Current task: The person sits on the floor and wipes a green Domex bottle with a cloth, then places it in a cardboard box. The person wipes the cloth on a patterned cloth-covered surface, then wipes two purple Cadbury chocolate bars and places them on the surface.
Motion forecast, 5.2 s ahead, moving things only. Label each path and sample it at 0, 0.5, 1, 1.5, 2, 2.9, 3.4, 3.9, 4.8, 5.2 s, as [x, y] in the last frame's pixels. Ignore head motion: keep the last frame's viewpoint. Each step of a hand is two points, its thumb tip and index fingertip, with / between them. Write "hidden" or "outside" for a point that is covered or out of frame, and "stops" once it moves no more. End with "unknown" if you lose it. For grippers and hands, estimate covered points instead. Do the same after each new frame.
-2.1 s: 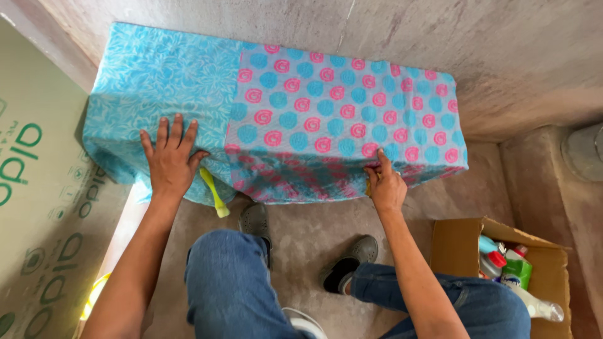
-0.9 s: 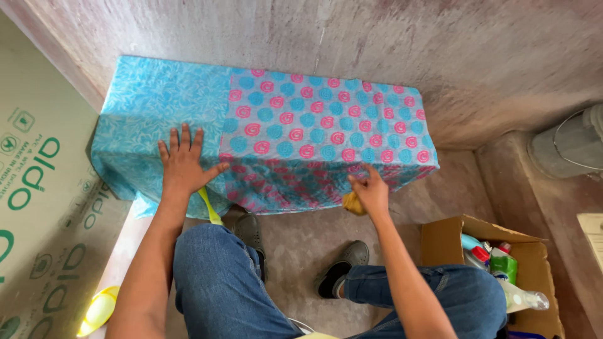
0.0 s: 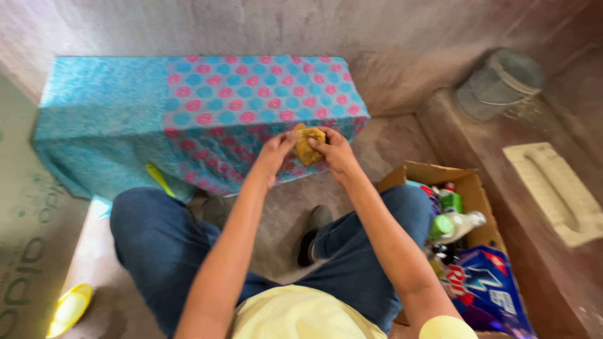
yellow wiping cloth: [308, 144] [291, 167] [289, 163] [296, 167] [298, 171] [319, 171] [410, 137] [436, 265] [475, 315] [460, 307]
left hand: [295, 139]/[291, 137] [288, 167]/[291, 163] [285, 165]/[288, 160] [289, 165]/[296, 166] [285, 164]/[294, 166] [310, 172]/[305, 153] [403, 150]/[404, 115] [432, 256]/[430, 253] [427, 261]/[423, 260] [430, 264]/[425, 262]
right hand: [310, 144]/[309, 134] [302, 166]/[305, 154] [300, 161]/[303, 156] [301, 159]/[301, 156] [298, 166]/[298, 167] [317, 168]/[314, 165] [412, 139]/[406, 131] [440, 262]/[439, 258] [468, 302]/[471, 313] [453, 300]/[471, 316]

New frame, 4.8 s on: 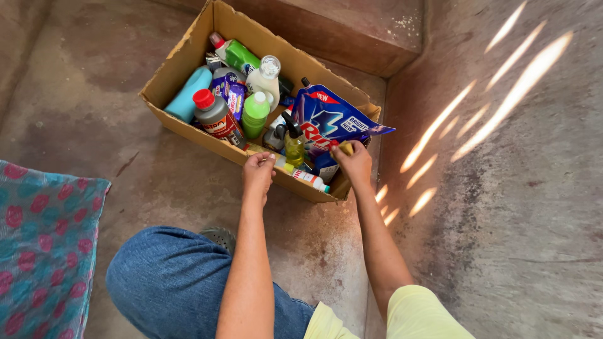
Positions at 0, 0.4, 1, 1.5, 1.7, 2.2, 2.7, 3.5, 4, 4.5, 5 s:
yellow wiping cloth: [346, 148] [332, 143] [352, 152] [325, 152] hidden hidden hidden hidden hidden [223, 75] [198, 164]
purple wrapped bar: [222, 87] [222, 87] [222, 87] [222, 87] [222, 87] [222, 87] [222, 87] [222, 87] [215, 96] [201, 41] [76, 212]
left hand: [273, 156]/[271, 155] [278, 155]/[274, 154] [279, 154]/[274, 152] [276, 156]/[272, 155] [276, 158]/[272, 157] [278, 159]/[273, 158] [260, 147]/[252, 145] [192, 138]/[201, 130] [194, 127]/[202, 122] [183, 128]/[186, 125] [76, 162]/[130, 118]
right hand: [332, 147]/[342, 147] [323, 146]/[344, 139] [341, 154]/[353, 151] [317, 160]/[324, 151] [301, 166]/[304, 158] [292, 174]/[297, 170] [283, 156]/[286, 149] [209, 109]/[230, 108] [214, 109]/[226, 114] [222, 61]/[219, 56] [170, 153]/[155, 133]

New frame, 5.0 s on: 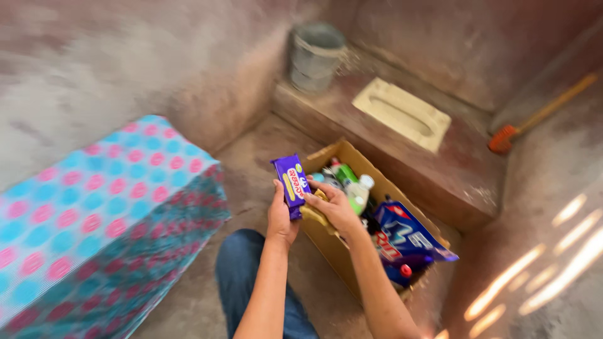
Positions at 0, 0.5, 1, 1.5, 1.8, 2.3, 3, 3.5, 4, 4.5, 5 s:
yellow wiping cloth: [317, 207] [234, 171] outside outside [94, 315] outside outside outside outside outside [96, 334]
purple wrapped bar: [292, 185] [112, 298] outside outside outside outside outside outside outside outside outside
left hand: [274, 181]/[300, 173] [83, 280]/[130, 244] outside/[95, 331] outside/[120, 313] [108, 329]/[132, 310] outside/[117, 313] outside/[106, 320] outside/[116, 324] outside/[131, 324] outside/[116, 323] outside/[112, 331]
right hand: [309, 194]/[304, 185] [237, 166]/[238, 145] outside outside [127, 314]/[106, 320] outside [146, 338]/outside outside outside outside [127, 325]/[91, 332]

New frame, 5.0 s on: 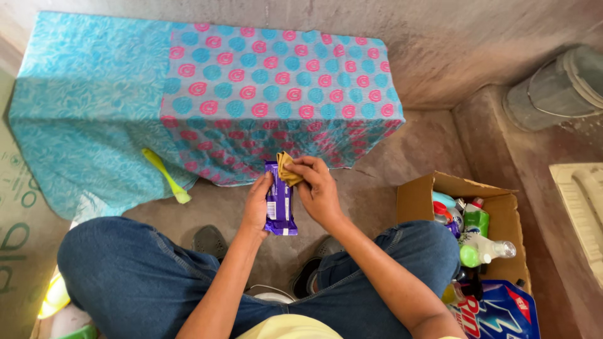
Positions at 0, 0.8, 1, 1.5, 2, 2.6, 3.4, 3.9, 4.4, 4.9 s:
yellow wiping cloth: [287, 169] [280, 212] [304, 180] [277, 206] [287, 196] [310, 171] [326, 166] [270, 186] [311, 185] [243, 191]
purple wrapped bar: [279, 200] [266, 183] [267, 177] [253, 167] [248, 163] [303, 185] [274, 194] [270, 201] [246, 178] [195, 167]
left hand: [267, 172]/[281, 174] [251, 166]/[261, 167] [261, 167]/[260, 164] [238, 157]/[246, 156] [236, 157]/[237, 144] [298, 196]/[299, 175] [262, 172]/[267, 168] [250, 170]/[275, 169] [214, 153]/[249, 144] [169, 144]/[166, 118]
right hand: [303, 181]/[290, 165] [296, 219]/[282, 208] [313, 193]/[301, 176] [292, 208]/[274, 202] [303, 194]/[290, 188] [323, 173]/[307, 161] [331, 172]/[328, 159] [288, 201]/[266, 184] [302, 168]/[293, 171] [219, 180]/[217, 157]

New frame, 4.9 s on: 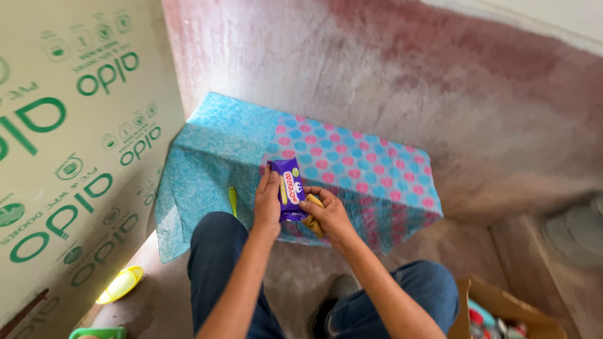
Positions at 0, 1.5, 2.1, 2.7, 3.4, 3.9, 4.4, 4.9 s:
yellow wiping cloth: [314, 214] [218, 128] [219, 127] [220, 126] [289, 175] [407, 211] [395, 187] [396, 217]
purple wrapped bar: [289, 189] [205, 101] [204, 99] [205, 102] [207, 109] stops
left hand: [276, 173]/[274, 161] [201, 117]/[196, 106] [201, 115]/[196, 104] [202, 116]/[192, 104] [195, 152]/[175, 136] [225, 157]/[204, 131] [362, 199]/[350, 178] [391, 211]/[391, 204]
right hand: [302, 201]/[301, 189] [217, 129]/[210, 116] [217, 127]/[209, 113] [217, 130]/[216, 114] [283, 181]/[290, 160] [406, 194]/[411, 192] [396, 197]/[405, 174] [398, 217]/[394, 206]

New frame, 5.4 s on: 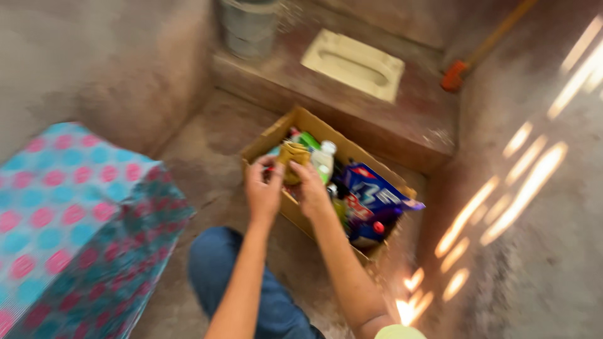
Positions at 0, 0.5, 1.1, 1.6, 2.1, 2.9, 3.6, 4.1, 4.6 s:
yellow wiping cloth: [293, 160] [324, 165] [317, 149] [311, 137] [259, 178] outside outside [72, 334] outside
purple wrapped bar: hidden [309, 155] [315, 158] [313, 128] [238, 165] outside [91, 314] [97, 331] [108, 332]
left hand: [277, 170]/[272, 162] [295, 158]/[294, 157] [303, 156]/[304, 152] [281, 162]/[281, 161] [226, 172]/[238, 153] outside/[86, 323] [81, 322]/[110, 299] [63, 331]/[93, 303] [76, 330]/[91, 302]
right hand: [289, 166]/[285, 159] [321, 164]/[322, 163] [307, 168]/[322, 163] [308, 132]/[317, 131] [244, 184]/[245, 154] [92, 333]/outside [124, 331]/outside [106, 306]/[65, 333] [92, 319]/outside

